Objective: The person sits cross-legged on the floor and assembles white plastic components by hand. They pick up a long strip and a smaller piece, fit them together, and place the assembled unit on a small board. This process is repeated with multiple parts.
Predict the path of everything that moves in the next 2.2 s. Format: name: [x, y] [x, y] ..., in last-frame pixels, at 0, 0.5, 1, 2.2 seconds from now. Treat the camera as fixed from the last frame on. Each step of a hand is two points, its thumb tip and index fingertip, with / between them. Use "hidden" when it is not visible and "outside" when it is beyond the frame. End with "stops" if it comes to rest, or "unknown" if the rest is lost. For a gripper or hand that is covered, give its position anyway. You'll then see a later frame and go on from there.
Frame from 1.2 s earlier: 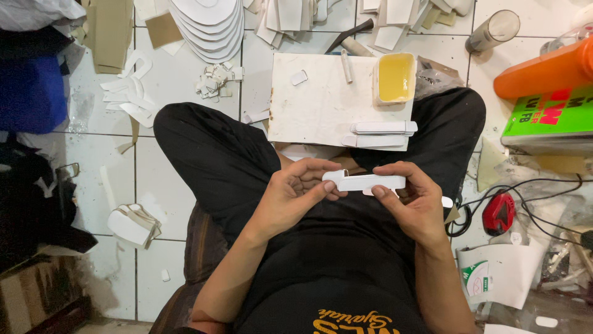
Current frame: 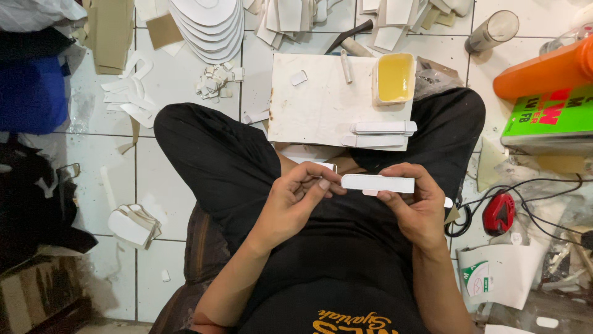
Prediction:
long white strip: [378, 184] [376, 178] [376, 180] [375, 163]
small white tab with metal loop: [326, 168] [330, 171] [333, 173] [316, 155]
left hand: [328, 183]/[338, 179] [330, 177]/[338, 164] [332, 174]/[334, 172] [311, 153]/[318, 156]
right hand: [379, 191]/[389, 174] [382, 184]/[389, 171] [381, 185]/[388, 170] [380, 172]/[386, 157]

